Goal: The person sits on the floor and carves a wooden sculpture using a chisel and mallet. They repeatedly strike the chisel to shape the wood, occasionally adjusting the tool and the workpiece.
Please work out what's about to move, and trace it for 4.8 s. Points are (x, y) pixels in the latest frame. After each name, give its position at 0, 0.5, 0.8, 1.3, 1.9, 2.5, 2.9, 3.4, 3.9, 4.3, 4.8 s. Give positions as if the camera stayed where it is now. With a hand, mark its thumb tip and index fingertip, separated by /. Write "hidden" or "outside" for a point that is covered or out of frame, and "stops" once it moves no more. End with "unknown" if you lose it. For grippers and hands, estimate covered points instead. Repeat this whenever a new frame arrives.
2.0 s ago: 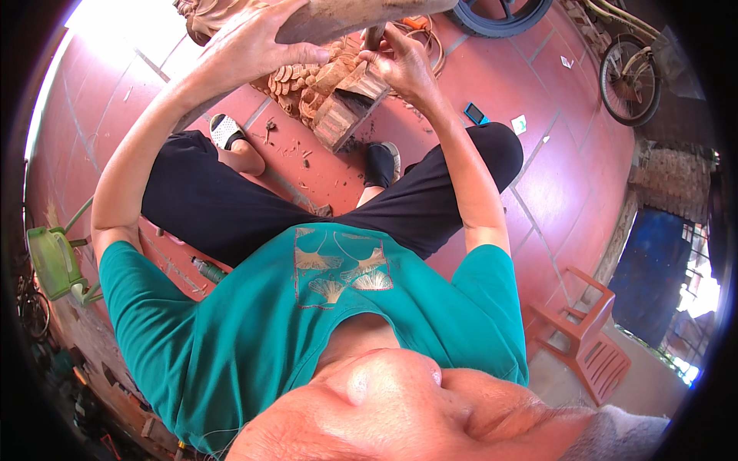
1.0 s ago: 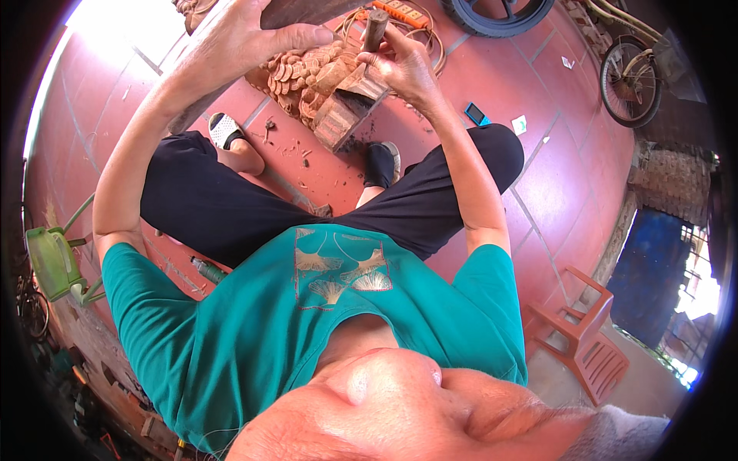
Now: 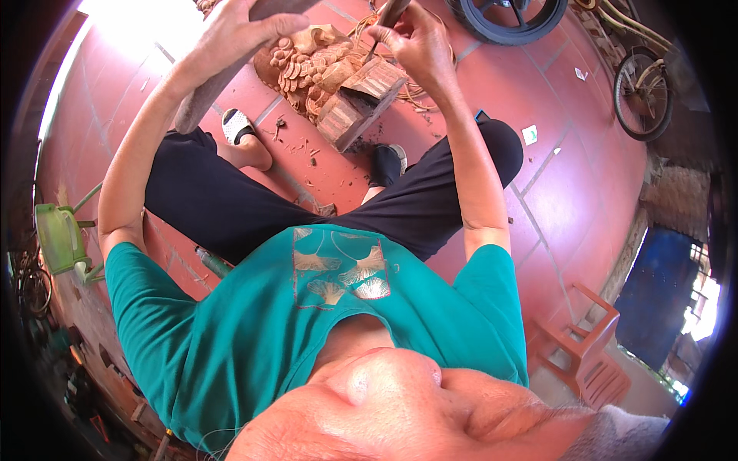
long flat wooden mallet: (251, 29) (252, 78) (263, 66) (288, 43) (268, 61) (280, 58) (284, 58) (287, 56) (291, 38) (299, 13) (294, 12)
chisel with dark wooden handle: (383, 25) (374, 29) (378, 28) (427, 47) (401, 42) (399, 40) (399, 39) (390, 35) (388, 35) (381, 38) (390, 38)
left hand: (300, 25)/outside (279, 19)/(284, 15) (299, 17)/(294, 7) (313, 27)/(311, 23) (289, 34)/(291, 25) (308, 39)/(301, 35) (311, 40)/(306, 34) (323, 35)/(319, 19) (357, 17)/outside outside outside
right hand: (370, 31)/(385, 17) (361, 16)/outside (375, 12)/outside (418, 43)/(421, 37) (389, 42)/(402, 36) (386, 39)/(403, 34) (385, 36)/(402, 34) (373, 40)/(395, 31) (370, 37)/(391, 30) (361, 37)/(383, 31) (373, 42)/(392, 34)

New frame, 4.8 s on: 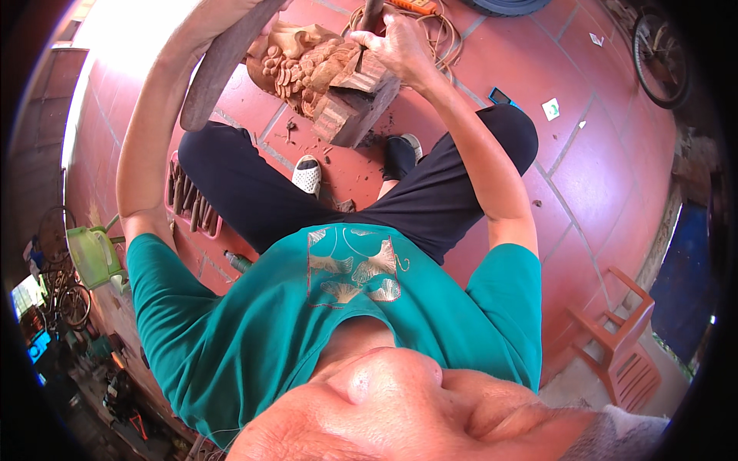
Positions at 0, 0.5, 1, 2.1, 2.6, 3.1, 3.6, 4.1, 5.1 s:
long flat wooden mallet: (240, 35) (259, 52) (254, 70) (238, 84) (237, 86) (239, 86) (238, 87) (227, 89) (218, 84)
chisel with dark wooden handle: (367, 28) (372, 31) (361, 28) (322, 37) stops
left hand: outside (297, 4)/outside (270, 38)/(277, 39) (245, 48)/(258, 43) (244, 49)/(258, 44) (248, 50)/(260, 45) (246, 50)/(259, 45) (231, 47)/(237, 36) (223, 49)/(222, 32)
right hand: (349, 35)/(368, 23) (356, 39)/(374, 26) (349, 38)/(361, 21) (314, 41)/(307, 27) (311, 44)/(307, 28) stops

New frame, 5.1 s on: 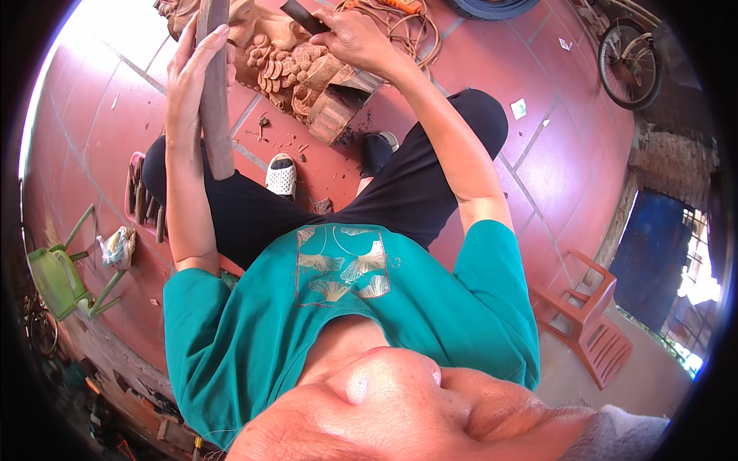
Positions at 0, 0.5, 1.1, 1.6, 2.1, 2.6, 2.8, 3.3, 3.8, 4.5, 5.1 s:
long flat wooden mallet: (213, 71) (218, 72) (226, 84) (216, 78) (205, 71) (214, 67) (230, 80) (222, 70) (227, 68) (228, 71) (232, 74)
chisel with dark wooden handle: (323, 31) (320, 33) (323, 36) (324, 35) (323, 35) (324, 34) (329, 34) (330, 32) (336, 29) (418, 7) (340, 32)
left hand: (230, 29)/(223, 11) (236, 33)/(230, 18) (245, 44)/(244, 27) (234, 38)/(236, 23) (224, 32)/(223, 17) (237, 32)/(233, 24) (250, 36)/(253, 26) (242, 33)/(242, 17) (245, 30)/(250, 24) (246, 31)/(247, 20) (254, 36)/(249, 18)
right hand: (310, 37)/(310, 17) (315, 39)/(309, 21) (315, 42)/(309, 21) (317, 41)/(309, 20) (316, 43)/(309, 22) (315, 41)/(313, 23) (318, 40)/(321, 24) (320, 39)/(324, 25) (324, 35)/(330, 17) outside (336, 30)/(329, 9)

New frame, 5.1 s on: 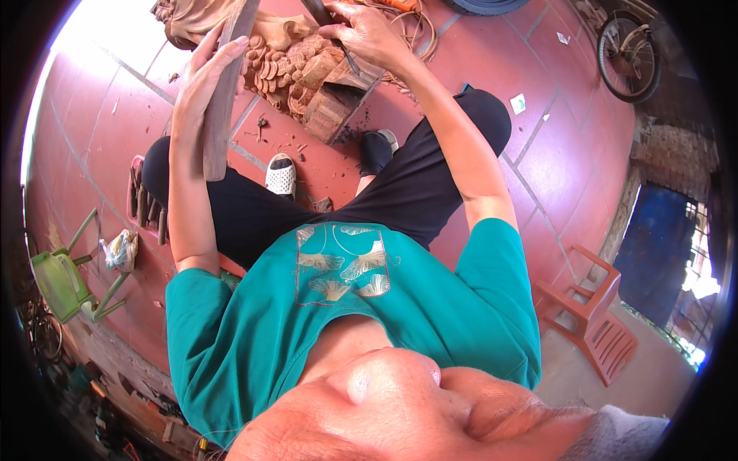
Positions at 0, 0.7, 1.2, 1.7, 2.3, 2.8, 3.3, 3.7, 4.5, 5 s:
long flat wooden mallet: (226, 76) (203, 71) (219, 73) (237, 88) (218, 79) (200, 66) (194, 56) (200, 58) (225, 70) (205, 60)
chisel with dark wooden handle: (332, 31) (316, 38) (317, 39) (320, 37) (324, 38) (323, 39) (322, 38) (319, 42) (319, 51) (316, 41)
left hand: (246, 38)/(241, 21) (222, 40)/(204, 18) (243, 49)/(227, 23) (253, 55)/(239, 26) (237, 44)/(222, 18) (215, 37)/(207, 17) (219, 23)/(215, 4) (221, 27)/(214, 11) (244, 41)/(240, 17) (221, 33)/(208, 15)
right hand: (329, 29)/(321, 9) (312, 40)/(307, 29) (306, 43)/(308, 28) (311, 44)/(314, 29) (320, 44)/(327, 35) (314, 45)/(330, 36) (312, 47)/(323, 33) (309, 51)/(318, 34) (317, 55)/(324, 43) (306, 53)/(319, 39)

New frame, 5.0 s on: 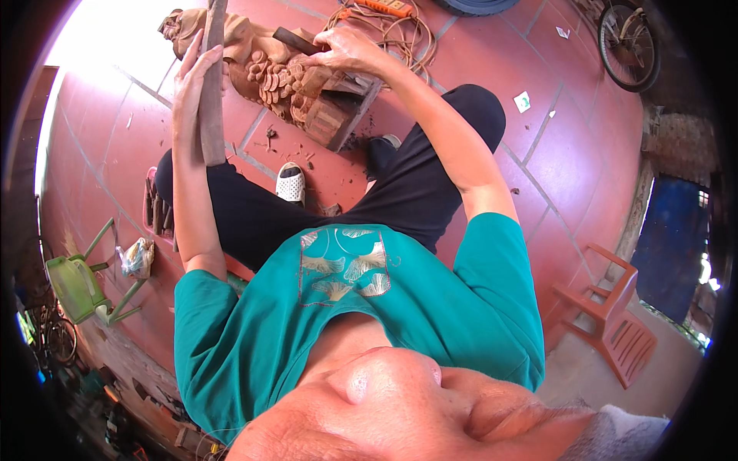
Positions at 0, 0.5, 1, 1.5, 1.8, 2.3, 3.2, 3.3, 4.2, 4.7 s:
long flat wooden mallet: (211, 74) (221, 76) (208, 76) (226, 74) (225, 77) (224, 83) (224, 89) (223, 89) (230, 110) (239, 109)
chisel with dark wooden handle: (316, 52) (321, 55) (380, 20) (382, 59) (401, 60) (389, 61) (342, 43) (339, 44) (325, 46) (326, 52)
left hand: (224, 48)/(211, 33) (242, 57)/(230, 36) (224, 46)/(215, 28) (241, 45)/(233, 26) (239, 42)/(230, 23) (238, 45)/(229, 25) (240, 52)/(231, 31) (239, 53)/(231, 32) (236, 79)/(221, 54) (247, 81)/(236, 53)
right hand: (306, 64)/(319, 50) (310, 65)/(323, 52) (367, 23)/(371, 15) (365, 75)/(379, 50) (384, 75)/(398, 56) (370, 81)/(386, 60) (326, 51)/(332, 35) (322, 53)/(328, 35) (318, 50)/(310, 34) (317, 59)/(321, 46)

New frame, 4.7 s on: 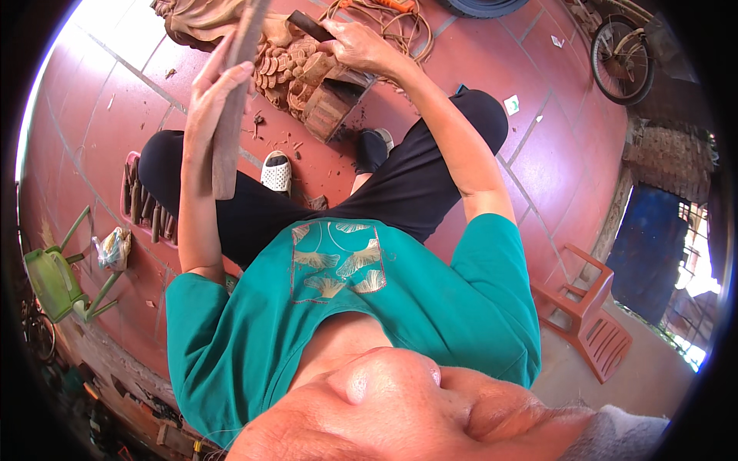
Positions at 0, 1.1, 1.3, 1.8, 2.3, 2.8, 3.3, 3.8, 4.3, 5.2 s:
long flat wooden mallet: (234, 92) (229, 90) (256, 105) (232, 93) (233, 95) (234, 94) (235, 93) (234, 92) (232, 91) (196, 75)
chisel with dark wooden handle: (327, 39) (327, 40) (333, 43) (330, 26) (322, 26) (318, 25) (316, 26) (315, 25) (310, 27) (308, 26)
left hand: (247, 63)/(236, 32) (245, 63)/(229, 32) (267, 78)/(257, 42) (245, 64)/(233, 34) (249, 66)/(235, 35) (251, 65)/(236, 35) (250, 67)/(237, 35) (251, 67)/(236, 35) (247, 62)/(233, 32) (208, 48)/(202, 23)
right hand: (318, 45)/(323, 33) (317, 48)/(323, 34) (332, 49)/(331, 33) (329, 31)/(329, 23) (315, 26)/(315, 20) (307, 26)/(308, 15) (307, 27)/(303, 15) (306, 31)/(301, 14) (309, 32)/(297, 13) (307, 31)/(295, 18)

